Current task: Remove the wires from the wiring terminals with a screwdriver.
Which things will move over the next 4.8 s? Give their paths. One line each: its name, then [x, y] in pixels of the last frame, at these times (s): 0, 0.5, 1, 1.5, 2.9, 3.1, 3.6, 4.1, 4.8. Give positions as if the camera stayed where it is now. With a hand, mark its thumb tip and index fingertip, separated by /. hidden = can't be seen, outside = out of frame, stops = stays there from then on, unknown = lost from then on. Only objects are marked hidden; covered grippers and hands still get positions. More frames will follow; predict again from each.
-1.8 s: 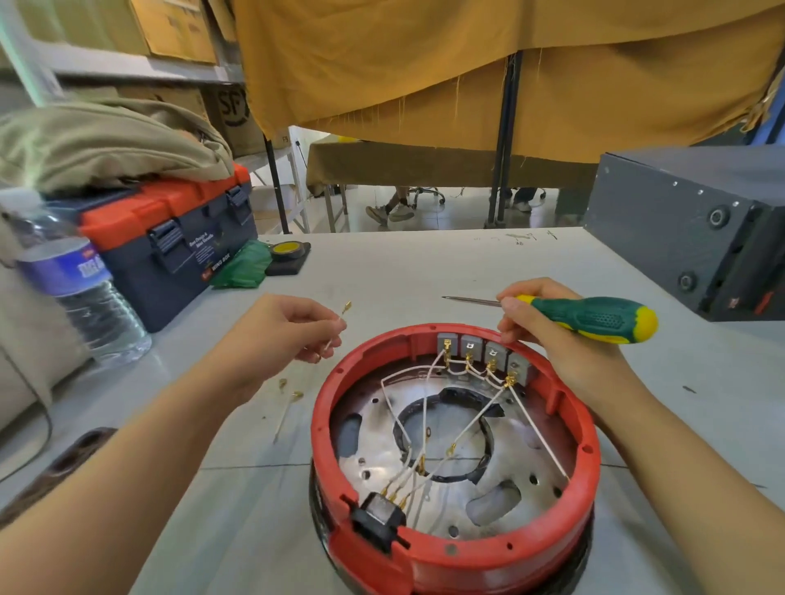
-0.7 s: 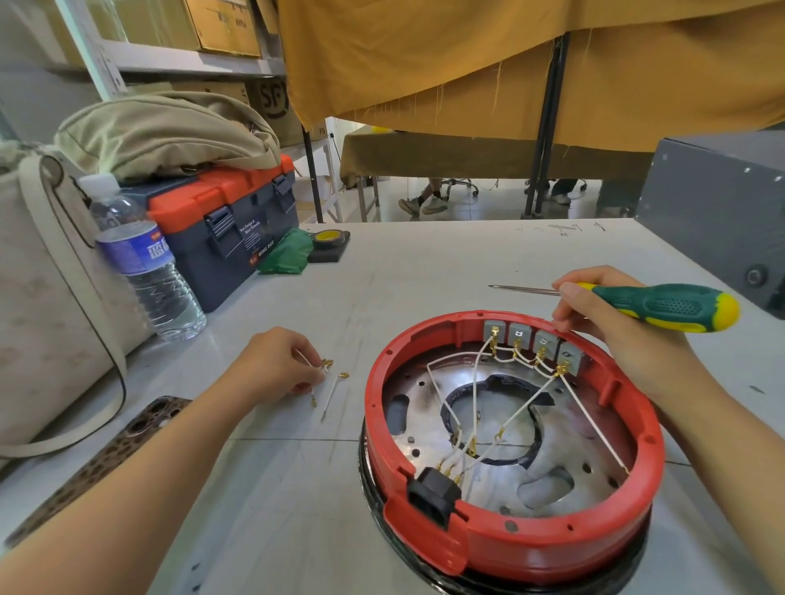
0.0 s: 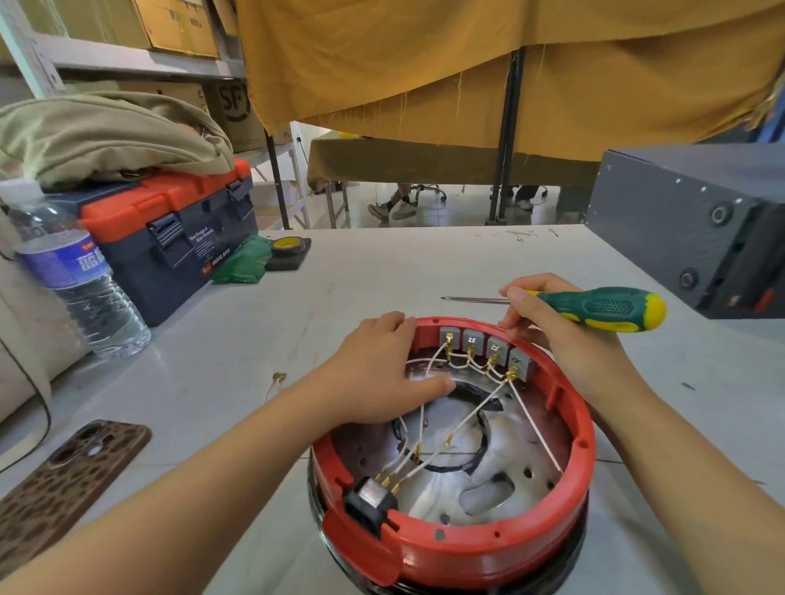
green and yellow screwdriver: [558, 305] [606, 283] [640, 265] [633, 266] [613, 271] [629, 268] [619, 272] [628, 265] [621, 282]
round red and black cooker base: [451, 451] [442, 441] [433, 444] stops
long white wire with brass terminals: [422, 410] [422, 410] [422, 410] [422, 410] [420, 388] [420, 388] [420, 390] [425, 392] [426, 394]
left hand: [455, 375]/[427, 323] [465, 379]/[459, 302] [478, 375]/[478, 313] [475, 375]/[477, 312] [469, 362]/[457, 368] stops
right hand: [511, 289]/[501, 294] [558, 261]/[548, 285] [599, 238]/[582, 284] [587, 235]/[576, 284] [570, 252]/[565, 294] [589, 241]/[584, 285] [568, 248]/[560, 295] [580, 248]/[576, 286] [593, 268]/[592, 286]

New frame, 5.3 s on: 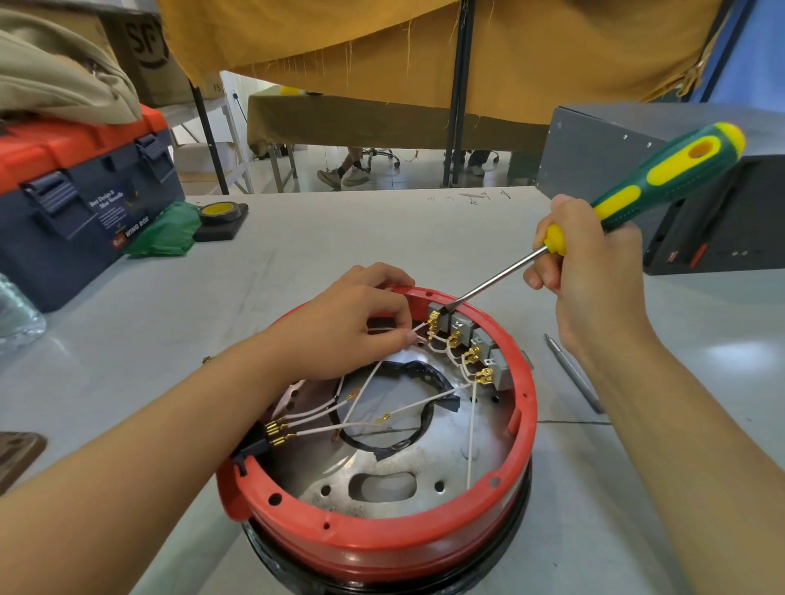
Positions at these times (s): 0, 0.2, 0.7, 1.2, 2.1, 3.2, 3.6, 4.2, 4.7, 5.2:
green and yellow screwdriver: [589, 221] [589, 220] [570, 238] [586, 229] [506, 262] [493, 273] [498, 268] [533, 254] [599, 228] [569, 240]
round red and black cooker base: [385, 428] [385, 428] [385, 428] [385, 428] [385, 428] [385, 428] [385, 428] [396, 417] [387, 401] [385, 404]
long white wire with brass terminals: [373, 372] [374, 371] [373, 370] [371, 371] [362, 327] [169, 420] [155, 448] hidden hidden hidden
left hand: [416, 333]/[409, 340] [417, 332]/[407, 342] [417, 332]/[408, 342] [416, 333]/[405, 343] [388, 268]/[382, 290] [219, 357]/[208, 363] [314, 297]/[317, 282] [412, 345]/[410, 269] [389, 327]/[349, 279] [433, 332]/[428, 258]
right hand: [553, 204]/[551, 238] [550, 202]/[546, 235] [538, 222]/[537, 249] [553, 212]/[545, 239] [456, 252]/[453, 249] [446, 264]/[438, 265] [447, 258]/[443, 256] [479, 236]/[472, 239] [551, 201]/[556, 243] [517, 222]/[525, 260]

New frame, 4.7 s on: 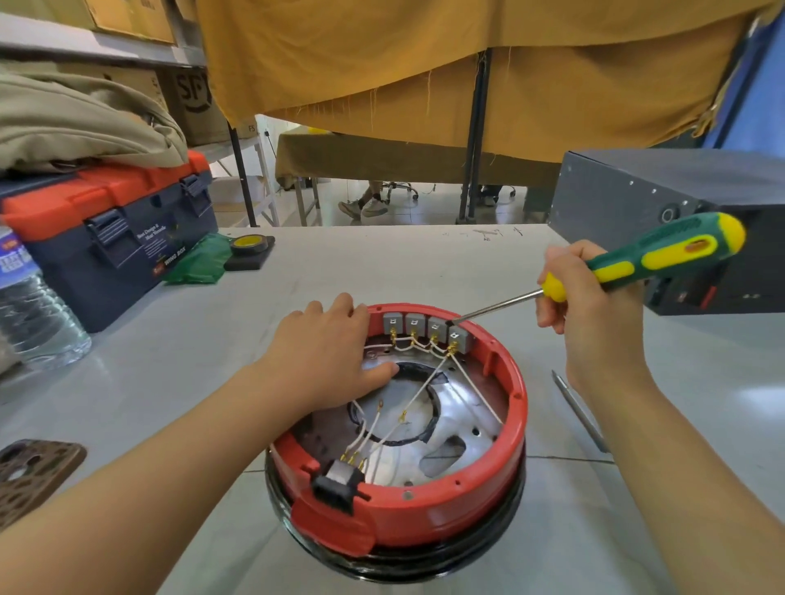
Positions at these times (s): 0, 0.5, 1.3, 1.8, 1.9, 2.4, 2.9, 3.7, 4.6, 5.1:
green and yellow screwdriver: [595, 275] [567, 286] [550, 295] [564, 291] [554, 298] [565, 290] [577, 284] [580, 281] [591, 281] [580, 281]
left hand: [401, 359]/[365, 311] [442, 364]/[439, 294] [428, 363]/[441, 334] [427, 364]/[441, 335] [428, 364]/[441, 335] [431, 367]/[442, 337] [430, 367]/[440, 339] [430, 367]/[442, 341] [418, 345]/[433, 311] [422, 352]/[427, 295]
right hand: [550, 249]/[555, 287] [519, 267]/[526, 301] [512, 284]/[517, 313] [517, 272]/[521, 306] [505, 276]/[513, 309] [519, 276]/[523, 304] [533, 276]/[535, 298] [535, 276]/[542, 299] [552, 259]/[553, 288] [536, 254]/[530, 287]

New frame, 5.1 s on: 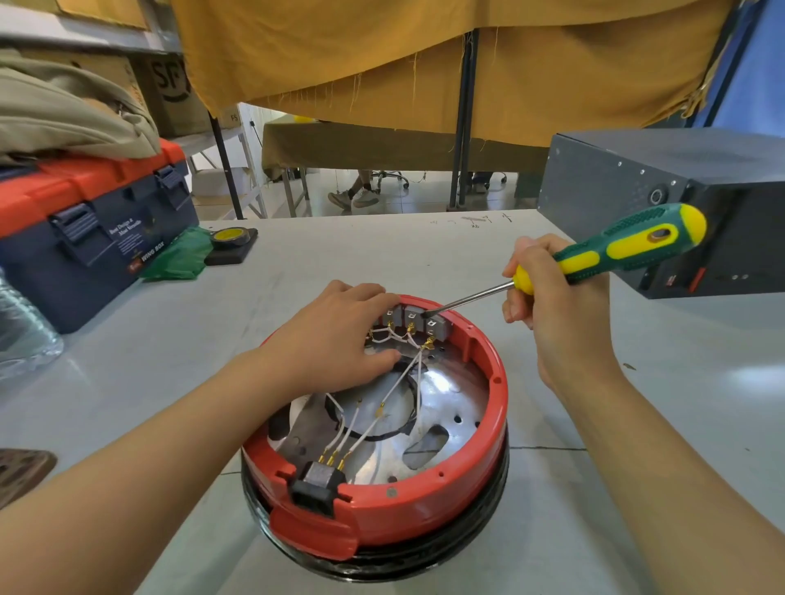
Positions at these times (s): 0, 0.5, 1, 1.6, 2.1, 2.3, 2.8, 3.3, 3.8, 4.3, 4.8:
green and yellow screwdriver: [564, 266] [572, 259] [557, 268] [571, 262] [578, 259] [578, 259] [584, 258] [570, 267] [559, 270] [549, 275] [543, 280]
left hand: [405, 345]/[410, 285] [411, 363]/[430, 298] [410, 358]/[435, 332] [415, 361]/[438, 339] [414, 359]/[437, 343] [414, 358]/[435, 343] [416, 358]/[436, 347] [405, 339]/[419, 314] [415, 357]/[410, 300] [416, 364]/[423, 332] [426, 359]/[436, 326]
right hand: [519, 239]/[513, 274] [519, 234]/[526, 282] [508, 248]/[517, 288] [521, 252]/[528, 285] [530, 256]/[532, 278] [529, 256]/[534, 278] [535, 254]/[539, 277] [525, 245]/[523, 283] [513, 248]/[515, 288] [506, 251]/[509, 291] [493, 258]/[508, 297]

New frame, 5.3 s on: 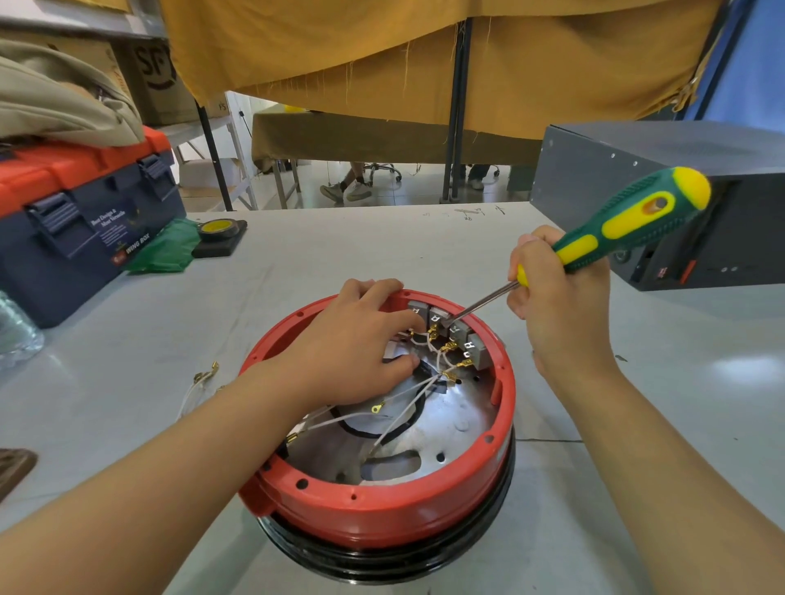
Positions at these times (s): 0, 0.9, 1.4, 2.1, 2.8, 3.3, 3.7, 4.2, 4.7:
green and yellow screwdriver: [568, 255] [523, 288] [567, 254] [571, 251] [551, 258] [589, 250] [578, 252] [564, 255] [560, 259]
left hand: [421, 351]/[430, 317] [421, 354]/[428, 319] [421, 353]/[428, 319] [419, 353]/[431, 317] [421, 354]/[432, 322] [404, 331]/[413, 300] [409, 342]/[409, 282] [426, 345]/[432, 318] [421, 342]/[441, 325]
right hand: [516, 243]/[520, 281] [467, 269]/[484, 300] [516, 248]/[519, 280] [521, 245]/[520, 275] [505, 257]/[505, 287] [533, 237]/[534, 266] [526, 234]/[529, 270] [518, 235]/[521, 280] [507, 244]/[512, 286]

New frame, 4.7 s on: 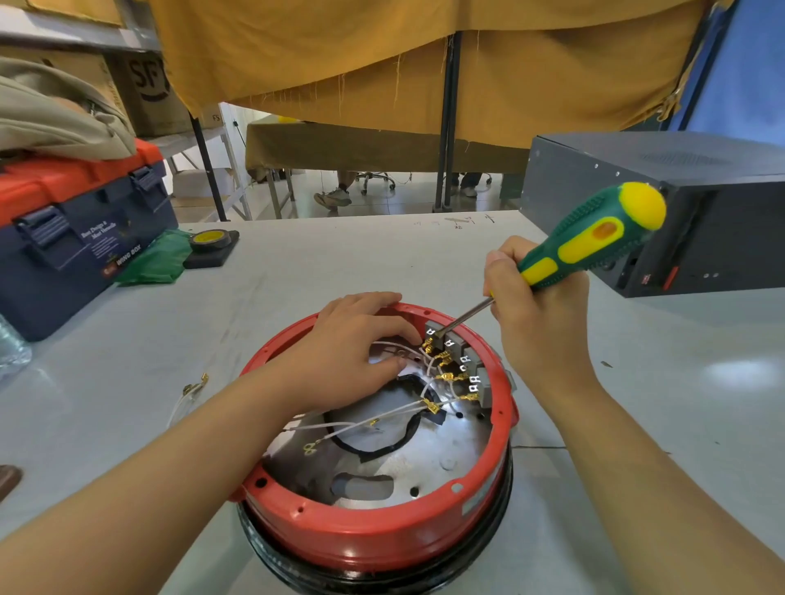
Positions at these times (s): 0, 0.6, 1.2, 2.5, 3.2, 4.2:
green and yellow screwdriver: [540, 270] [556, 260] [556, 261] [499, 286] [468, 308] [472, 303]
branched white wire with brass terminals: [390, 411] [390, 411] [390, 415] [382, 367] [199, 396] [172, 453]
left hand: [409, 351]/[429, 334] [411, 354]/[430, 340] [429, 335]/[425, 349] [371, 287]/[378, 298] [174, 333]/[187, 341] [295, 341]/[299, 308]
right hand: [489, 255]/[495, 296] [506, 251]/[508, 287] [504, 252]/[508, 289] [447, 267]/[450, 275] [420, 302]/[423, 298] [422, 295]/[424, 295]

